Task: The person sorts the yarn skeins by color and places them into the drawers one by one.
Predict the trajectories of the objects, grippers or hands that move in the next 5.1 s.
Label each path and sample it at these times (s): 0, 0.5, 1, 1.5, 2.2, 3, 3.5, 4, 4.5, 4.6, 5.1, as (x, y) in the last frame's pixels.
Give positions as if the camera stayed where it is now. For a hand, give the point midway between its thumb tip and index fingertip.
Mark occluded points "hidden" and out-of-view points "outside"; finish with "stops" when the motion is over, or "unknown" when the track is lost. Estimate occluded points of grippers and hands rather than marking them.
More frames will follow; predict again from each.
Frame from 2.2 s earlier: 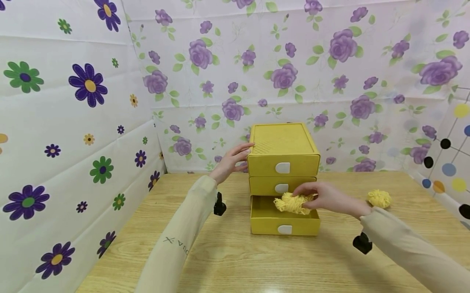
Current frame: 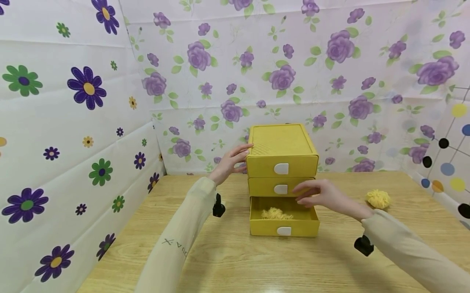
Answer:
yellow yarn skein: (378, 199) (378, 199) (378, 199) (378, 199) (378, 199) (377, 198) (376, 198) (374, 196) (365, 194) (362, 194) (352, 194)
right hand: (292, 195) (314, 190) (335, 186) (354, 183) (370, 186) (369, 194) (369, 197) (366, 195) (355, 193) (353, 192) (343, 192)

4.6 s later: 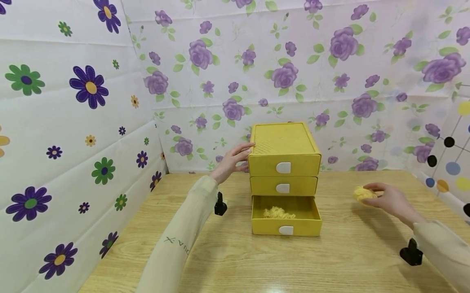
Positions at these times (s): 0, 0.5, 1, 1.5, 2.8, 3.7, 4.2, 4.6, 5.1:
yellow yarn skein: (365, 194) (355, 194) (341, 197) (331, 202) (299, 213) stops
right hand: (355, 192) (346, 192) (335, 195) (326, 199) (304, 200) (293, 220) (289, 226) (287, 226) (286, 221)

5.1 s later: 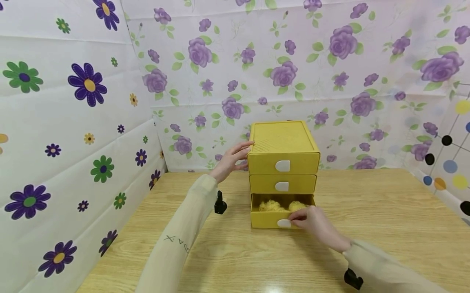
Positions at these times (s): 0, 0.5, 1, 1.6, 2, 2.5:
yellow drawer with white tab: (284, 216) (283, 211) (283, 206) (282, 201) stops
right hand: (285, 219) (284, 212) (283, 206) (283, 201) (282, 201) unknown

